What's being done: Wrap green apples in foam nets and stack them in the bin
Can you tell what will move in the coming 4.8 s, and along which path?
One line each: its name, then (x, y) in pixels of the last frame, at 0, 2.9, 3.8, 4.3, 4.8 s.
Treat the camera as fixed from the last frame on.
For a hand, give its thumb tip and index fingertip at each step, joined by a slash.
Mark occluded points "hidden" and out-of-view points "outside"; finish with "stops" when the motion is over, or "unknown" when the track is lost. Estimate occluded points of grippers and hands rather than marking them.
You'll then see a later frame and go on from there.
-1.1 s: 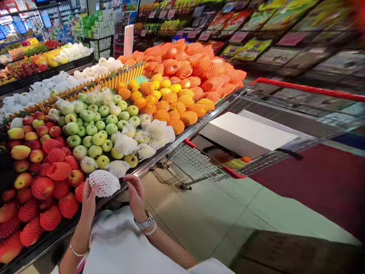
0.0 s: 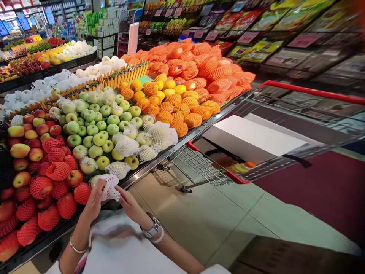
white foam net: (109, 188) (120, 190) (118, 181) (117, 193) (113, 193)
green apple: (96, 182) (92, 177) (101, 186) (104, 190) (102, 192)
left hand: (100, 189)/(105, 183) (78, 173)/(91, 167) (93, 184)/(99, 180) (106, 193)/(104, 179) (96, 187)/(99, 182)
right hand: (113, 193)/(106, 192) (119, 199)/(110, 186) (114, 187)/(107, 182) (110, 203)/(103, 189) (104, 207)/(100, 186)

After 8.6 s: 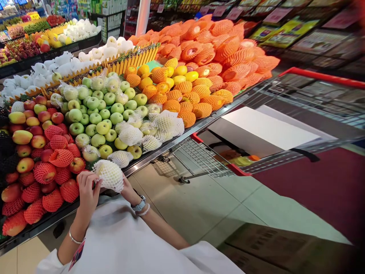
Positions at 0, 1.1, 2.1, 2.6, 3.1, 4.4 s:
white foam net: (109, 176) (97, 169) (95, 171) (97, 170) (97, 170) (111, 166)
green apple: (108, 176) (97, 170) (97, 171) (98, 170) (98, 170) hidden
white foam net: hidden hidden outside outside (16, 145) (107, 170)
left hand: (100, 179)/(99, 180) (87, 172)/(83, 163) (20, 170)/(21, 163) unknown
right hand: (111, 185)/(110, 166) (109, 178)/(106, 165) (100, 175)/(94, 172) (100, 173)/(95, 168) (103, 172)/(99, 164) (109, 171)/(107, 159)

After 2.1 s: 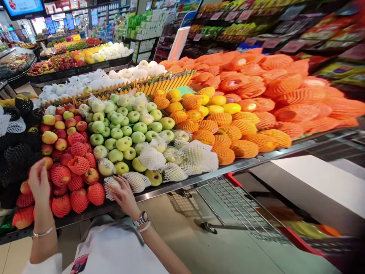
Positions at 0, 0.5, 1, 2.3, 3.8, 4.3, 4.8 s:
white foam net: (112, 187) (115, 187) (116, 187) (137, 190) stops
green apple: (112, 187) (114, 186) (115, 186) hidden (132, 191) stops
white foam net: (3, 124) (25, 133) (50, 144) (123, 189) (111, 185) (120, 196) (118, 205)
right hand: (111, 191)/(106, 185) (112, 188)/(108, 182) (116, 188)/(113, 179) (123, 190)/(124, 177) (126, 195)/(130, 178) unknown

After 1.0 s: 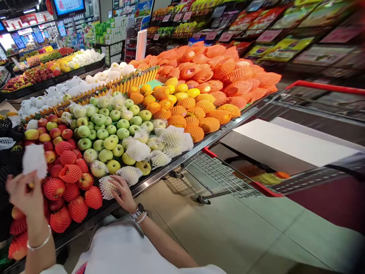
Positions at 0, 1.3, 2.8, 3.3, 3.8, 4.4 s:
white foam net: (108, 187) (123, 184) stops
green apple: (108, 187) hidden (120, 187) stops
white foam net: (34, 161) (117, 188) (106, 187) (116, 195) (115, 205) (133, 194)
left hand: (38, 173)/(36, 175) (108, 190)/(103, 188) (106, 190)/(110, 189) (110, 205)/(112, 198) (105, 200)/(106, 197) (123, 213)/(127, 202)
right hand: (112, 189)/(107, 180) (118, 188)/(116, 176) (122, 193)/(122, 175) unknown

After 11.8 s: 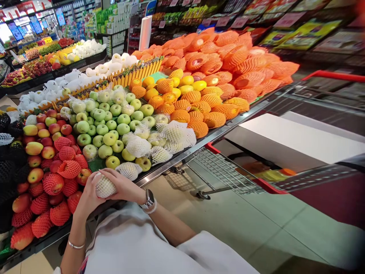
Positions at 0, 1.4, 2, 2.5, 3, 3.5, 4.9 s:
white foam net: (105, 186) (97, 165) stops
green apple: (105, 186) (97, 166) stops
white foam net: (6, 139) outside (101, 195) (101, 199) (102, 196) (98, 188) (102, 190)
left hand: (104, 192)/(101, 174) outside (94, 190)/(96, 178) (96, 189)/(99, 184) (99, 197)/(102, 190) (88, 185)/(95, 181) unknown
right hand: (105, 199)/(97, 170) (123, 188)/(117, 179) (116, 185)/(111, 185) (115, 187)/(114, 184) (114, 183)/(112, 184) (113, 184)/(111, 179) (112, 190)/(112, 193)

